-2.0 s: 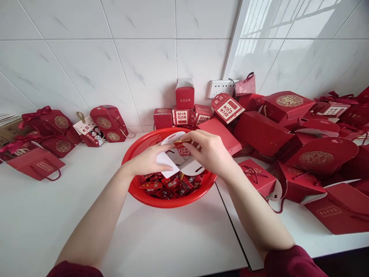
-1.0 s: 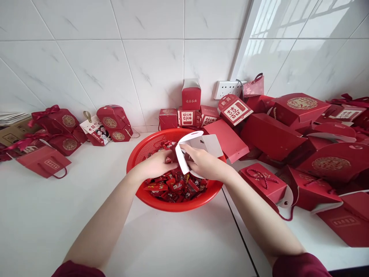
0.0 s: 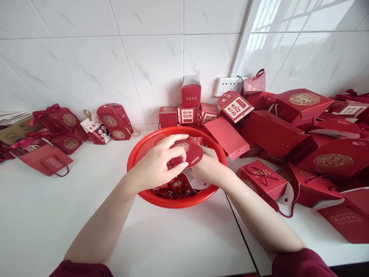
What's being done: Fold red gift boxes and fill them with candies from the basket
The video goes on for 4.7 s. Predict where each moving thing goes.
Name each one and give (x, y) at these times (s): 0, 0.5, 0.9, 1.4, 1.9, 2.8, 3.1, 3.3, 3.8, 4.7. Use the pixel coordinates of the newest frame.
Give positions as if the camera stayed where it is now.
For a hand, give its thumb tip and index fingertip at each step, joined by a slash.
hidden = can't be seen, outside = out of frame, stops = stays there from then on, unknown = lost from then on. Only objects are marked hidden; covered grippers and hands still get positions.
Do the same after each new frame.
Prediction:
red gift box with gold emblem and cord handle: (190, 159) (189, 160) (183, 154) (166, 143) (167, 144) (166, 148) (165, 147) (166, 147) (166, 148) (161, 138)
red candy packet with white label: (186, 157) (185, 157) (180, 157) hidden hidden (168, 157) (168, 156) (168, 156) (168, 157) hidden
orange-red candy packet: hidden hidden hidden hidden hidden (190, 158) (194, 157) (193, 157) (181, 145) hidden
left hand: (187, 163)/(184, 166) (173, 154)/(175, 149) (168, 147)/(168, 149) (150, 135)/(147, 138) (153, 135)/(153, 137) (156, 135)/(157, 133) (157, 135)/(157, 134) (157, 135)/(157, 134) (157, 136)/(158, 134) (147, 133)/(149, 131)
right hand: (192, 160)/(186, 167) (195, 153)/(189, 153) (194, 148)/(190, 149) (209, 141)/(206, 143) (204, 152)/(196, 150) (194, 159)/(187, 159) (194, 158)/(193, 158) (193, 158)/(191, 157) (189, 149)/(182, 144) (193, 188)/(197, 197)

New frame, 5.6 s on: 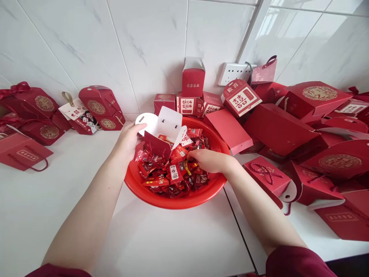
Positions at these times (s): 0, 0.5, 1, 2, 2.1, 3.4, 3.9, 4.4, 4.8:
right hand: (202, 163)/(187, 163) (199, 171)/(190, 163) (200, 164)/(191, 166) (192, 166)/(191, 166) stops

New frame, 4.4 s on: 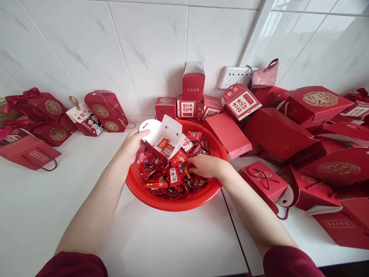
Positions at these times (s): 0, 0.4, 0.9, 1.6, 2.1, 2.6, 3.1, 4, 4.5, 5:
red gift box with gold emblem and cord handle: (161, 142) (162, 142) (162, 142) (161, 141) (162, 141) (161, 141) (162, 141) (154, 131) (156, 140) (154, 139)
red candy packet with white label: (168, 151) (168, 151) (168, 151) (167, 149) (167, 151) (168, 151) (168, 150) (164, 147) (162, 146) hidden
orange-red candy packet: (163, 143) (163, 144) (163, 144) (162, 142) (162, 143) (163, 144) (163, 142) (158, 141) (155, 140) (154, 140)
left hand: (153, 131)/(153, 126) (152, 131)/(152, 126) (152, 131)/(153, 128) (152, 130)/(152, 127) (153, 130)/(153, 126) (153, 131)/(153, 126) (153, 130)/(153, 126) (136, 128)/(140, 123) (144, 129)/(146, 125) (139, 129)/(141, 125)
right hand: (191, 169)/(191, 170) (190, 170)/(190, 170) (190, 169)/(190, 170) (194, 169)/(189, 168) (190, 169)/(189, 169) (191, 170)/(190, 169) (190, 169)/(189, 169) (203, 151)/(193, 154) (182, 192)/(158, 185) (187, 163)/(177, 162)

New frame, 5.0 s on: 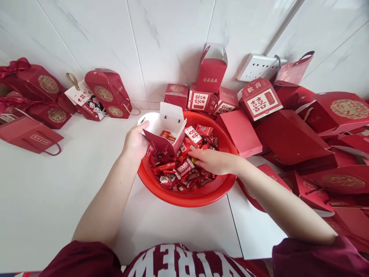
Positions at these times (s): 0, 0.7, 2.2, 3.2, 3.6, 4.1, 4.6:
red gift box with gold emblem and cord handle: (165, 133) (169, 135) (173, 146) (176, 151) (177, 153) (170, 153) (173, 152)
orange-red candy packet: (165, 135) (168, 136) (174, 149) hidden hidden hidden hidden
red candy packet with white dotted ends: hidden hidden (199, 142) (180, 155) hidden hidden hidden
left hand: (151, 122)/(151, 116) (155, 123)/(158, 118) (171, 136)/(170, 128) (165, 128)/(163, 137) (166, 133)/(169, 125) (167, 132)/(170, 127) (175, 137)/(174, 138)
right hand: (198, 161)/(187, 158) (186, 183)/(187, 178) (204, 154)/(210, 147) (201, 160)/(199, 163) (184, 184)/(181, 161) (167, 195)/(165, 175) (179, 170)/(181, 175)

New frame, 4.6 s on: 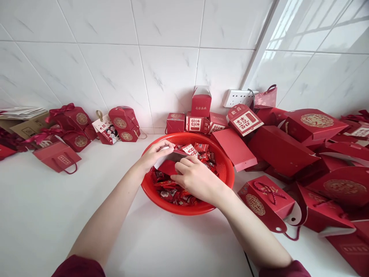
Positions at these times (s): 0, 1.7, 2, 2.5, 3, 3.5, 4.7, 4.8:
red gift box with gold emblem and cord handle: (172, 162) (176, 152) (180, 144) (185, 145) (171, 141) (127, 129) (122, 151) (121, 148)
left hand: (174, 149)/(173, 150) (166, 144)/(167, 128) (165, 145)/(173, 128) (180, 155)/(174, 129) (159, 141)/(160, 122) (121, 132)/(116, 114) (132, 149)/(123, 145) (133, 146)/(123, 143)
right hand: (177, 176)/(180, 183) (192, 150)/(186, 138) (184, 160)/(198, 128) (187, 160)/(197, 127) (182, 165)/(191, 130) (184, 190)/(176, 186) (181, 187)/(182, 190) (181, 186)/(181, 188)

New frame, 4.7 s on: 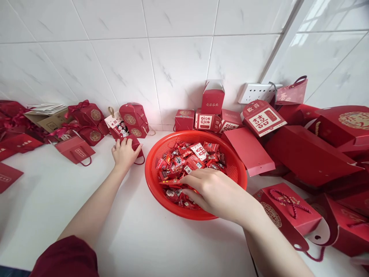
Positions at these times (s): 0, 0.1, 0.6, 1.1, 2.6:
red gift box with gold emblem and cord handle: (131, 146) (130, 143) (129, 138) (130, 135) (138, 138)
left hand: (140, 145)/(132, 141) (141, 142)/(132, 138) (138, 136)/(134, 129) (138, 135)/(134, 128) (192, 183)/(196, 177)
right hand: (187, 190)/(187, 192) (186, 188)/(187, 190) (187, 182)/(189, 186) (187, 180)/(189, 183) (279, 174)/(281, 164)

